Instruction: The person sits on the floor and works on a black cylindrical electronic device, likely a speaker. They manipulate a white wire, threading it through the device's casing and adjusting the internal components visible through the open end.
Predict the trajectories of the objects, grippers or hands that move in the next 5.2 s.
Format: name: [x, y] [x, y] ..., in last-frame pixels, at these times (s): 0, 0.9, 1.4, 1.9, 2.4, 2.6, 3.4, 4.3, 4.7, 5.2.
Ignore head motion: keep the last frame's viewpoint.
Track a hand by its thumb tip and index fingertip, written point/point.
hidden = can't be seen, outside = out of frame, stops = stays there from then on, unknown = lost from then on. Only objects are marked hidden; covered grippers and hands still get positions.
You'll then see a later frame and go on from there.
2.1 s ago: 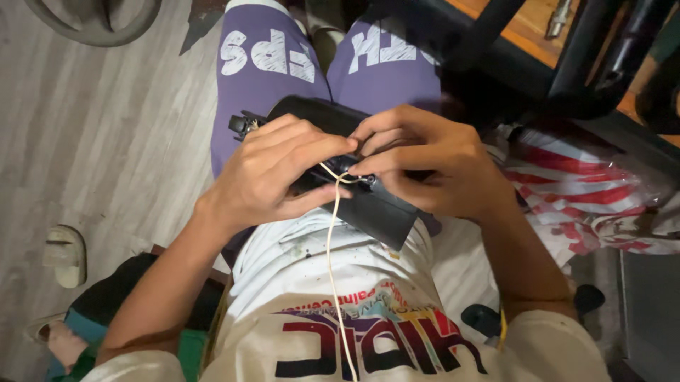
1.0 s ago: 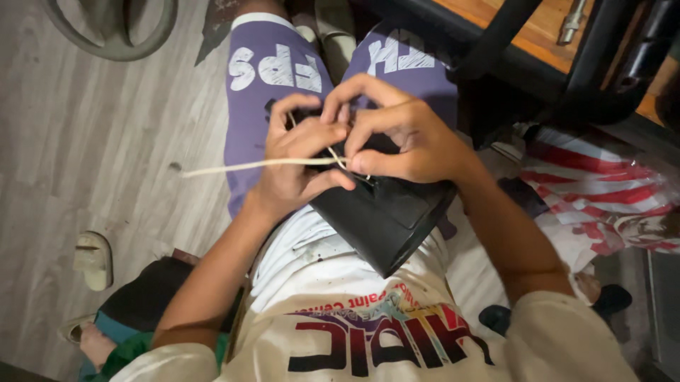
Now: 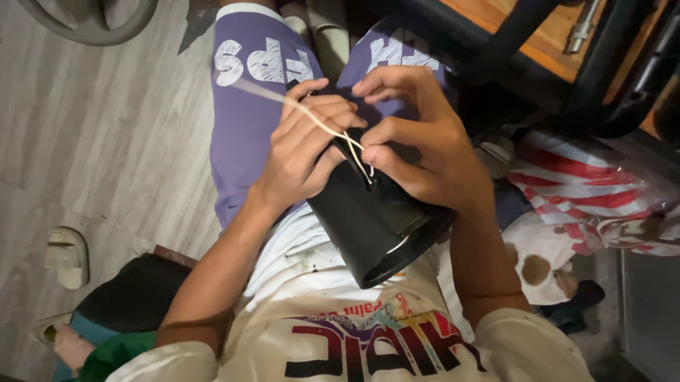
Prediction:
white wire: [335, 133] [323, 156] [321, 168] [324, 147] [326, 127] [326, 115] [338, 112] [353, 117] [342, 121] [343, 117]
left hand: [354, 142]/[354, 122] [343, 131]/[345, 109] [348, 139]/[347, 109] [343, 133]/[343, 102] [346, 129]/[347, 97] [348, 122]/[349, 96] [353, 125]/[355, 95] [361, 132]/[360, 105] [357, 129]/[358, 105] [359, 125]/[360, 101]
right hand: [364, 154]/[368, 149] [353, 155]/[364, 140] [365, 164]/[363, 154] [368, 163]/[363, 151] [364, 158]/[359, 143] [361, 150]/[358, 139] [363, 148]/[370, 140] [370, 147]/[370, 127] [372, 147]/[370, 130] [376, 147]/[382, 140]

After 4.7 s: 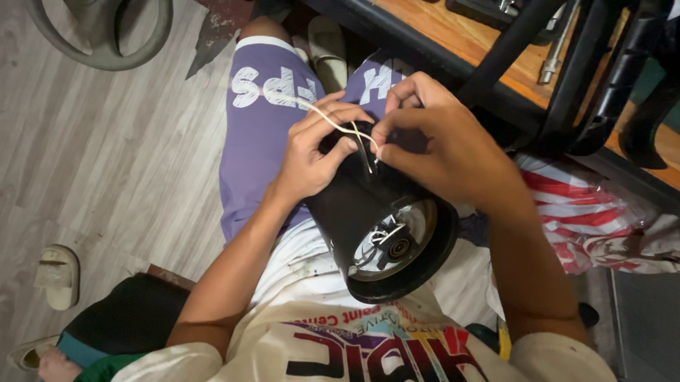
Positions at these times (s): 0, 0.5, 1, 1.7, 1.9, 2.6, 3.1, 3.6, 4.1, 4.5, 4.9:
black cylindrical device: [373, 205] [377, 201] [377, 199] [373, 198] [373, 198] [372, 194] [362, 202] [361, 204] [374, 205] [371, 200] [352, 201]
white wire: [351, 132] [351, 128] [348, 122] [337, 125] [335, 127] [342, 117] [336, 112] [324, 119] [347, 120] [342, 122] [306, 141]
left hand: [362, 141]/[363, 120] [364, 138]/[364, 116] [361, 134]/[361, 110] [355, 134]/[353, 110] [357, 135]/[355, 111] [352, 126]/[351, 105] [349, 126]/[355, 104] [346, 127]/[353, 107] [355, 147]/[317, 83] [343, 143]/[344, 102] [317, 151]/[311, 133]
right hand: [378, 155]/[376, 140] [381, 156]/[386, 149] [375, 146]/[374, 141] [372, 143]/[366, 145] [372, 145]/[367, 145] [366, 140]/[367, 139] [357, 143]/[359, 142] [353, 146]/[353, 133] [372, 158]/[364, 130] [361, 156]/[354, 133] [333, 142]/[332, 111]

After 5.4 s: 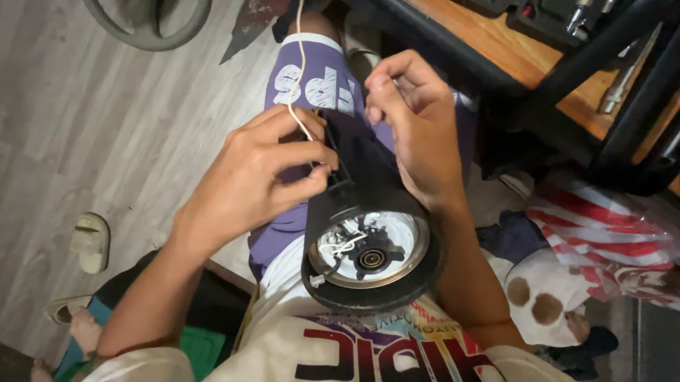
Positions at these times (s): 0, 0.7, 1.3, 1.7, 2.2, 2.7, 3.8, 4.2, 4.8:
black cylindrical device: [364, 207] [370, 198] [372, 187] [376, 181] [364, 182] [362, 182] stops
white wire: [307, 135] [289, 136] [294, 173] [299, 189] [286, 186] [267, 194] [263, 208] [271, 213] [268, 223]
left hand: [323, 176]/[328, 163] [326, 173]/[320, 163] [323, 189]/[330, 180] [321, 202]/[333, 183] [320, 193]/[314, 180] [316, 206]/[310, 201] [315, 213]/[316, 208] [317, 215]/[316, 209] [319, 208]/[319, 205]
right hand: [375, 83]/[373, 85] [361, 270]/[405, 187] [388, 215]/[399, 178] [391, 218]/[401, 180] [374, 217]/[383, 179] [359, 232]/[370, 195] [353, 246]/[363, 216] stops

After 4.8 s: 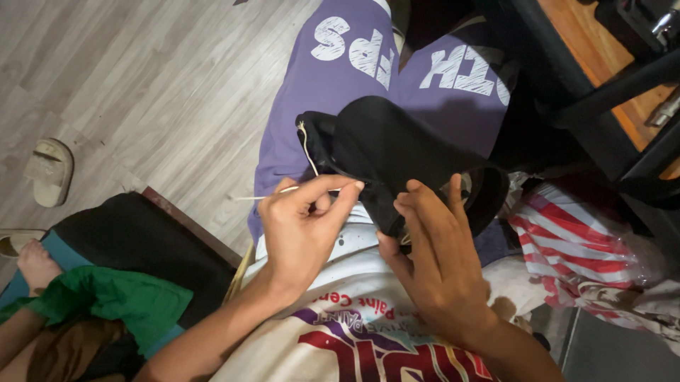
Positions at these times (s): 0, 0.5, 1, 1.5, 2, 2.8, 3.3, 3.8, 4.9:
black cylindrical device: [404, 164] [401, 163] [394, 163] [396, 164] [397, 163] [393, 166] [388, 159] [388, 158] [389, 153]
white wire: [293, 189] [322, 189] [324, 199] [320, 181] [335, 185] [300, 171] [298, 157] [295, 150] [322, 176]
left hand: [353, 182]/[353, 179] [332, 213]/[335, 186] [343, 204]/[332, 195] [342, 214]/[344, 189] [342, 214]/[346, 195] [343, 209]/[339, 194] [346, 191]/[343, 174] [344, 184]/[337, 176] [346, 168]/[341, 167]
right hand: [380, 231]/[404, 198] [376, 232]/[398, 200] [374, 240]/[393, 208] [375, 237]/[393, 206] [378, 238]/[400, 206] [374, 243]/[393, 211] [374, 224]/[392, 189] [371, 223]/[389, 189] [373, 213]/[390, 179]

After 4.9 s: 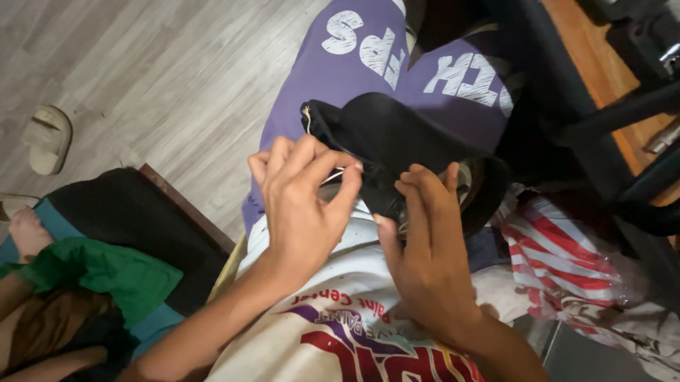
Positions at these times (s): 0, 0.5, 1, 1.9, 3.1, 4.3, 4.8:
black cylindrical device: [404, 157] [405, 156] [400, 161] [396, 160] [414, 160] [428, 161] [421, 160]
white wire: [334, 175] [340, 168] [329, 175] [337, 177] [371, 167] [356, 160] [352, 164]
left hand: [359, 169]/[355, 167] [362, 167]/[354, 158] [336, 181]/[331, 167] [314, 204]/[341, 177] [337, 177]/[332, 175] [311, 172]/[372, 156] [314, 171]/[379, 164]
right hand: [382, 216]/[403, 183] [384, 207]/[410, 172] [378, 223]/[398, 193] [378, 226]/[398, 193] [392, 213]/[416, 174] [420, 208]/[437, 167] [416, 207]/[431, 171]

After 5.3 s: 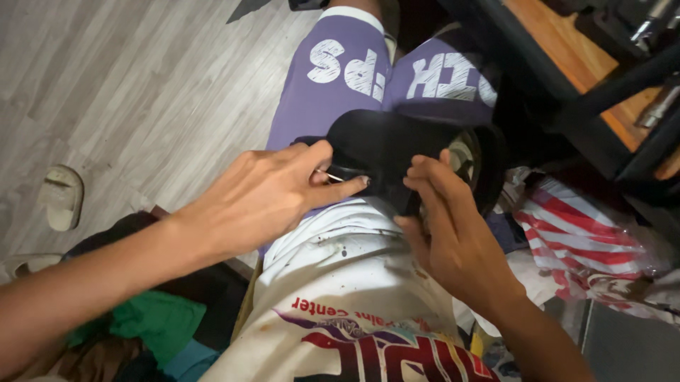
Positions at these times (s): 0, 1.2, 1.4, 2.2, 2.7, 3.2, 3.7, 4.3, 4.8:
black cylindrical device: [398, 164] [402, 156] [410, 159] [411, 164] [411, 160] [417, 160] [411, 168] [418, 164] [277, 170]
white wire: [334, 177] [345, 182] [327, 178] [333, 172] [339, 173] [342, 170] hidden hidden [237, 153]
left hand: [312, 192]/[359, 180] [328, 199]/[357, 176] [333, 193]/[352, 172] [335, 187]/[339, 161] [331, 188]/[349, 166] [349, 203]/[345, 155] [372, 204]/[364, 158] [389, 205]/[386, 156] [371, 184]/[372, 178]
right hand: [399, 215]/[412, 177] [385, 214]/[399, 175] [382, 211]/[397, 167] [371, 206]/[393, 157] [373, 209]/[393, 164] [369, 206]/[386, 164] [368, 226]/[385, 164] [402, 212]/[417, 164] [384, 195]/[409, 137]

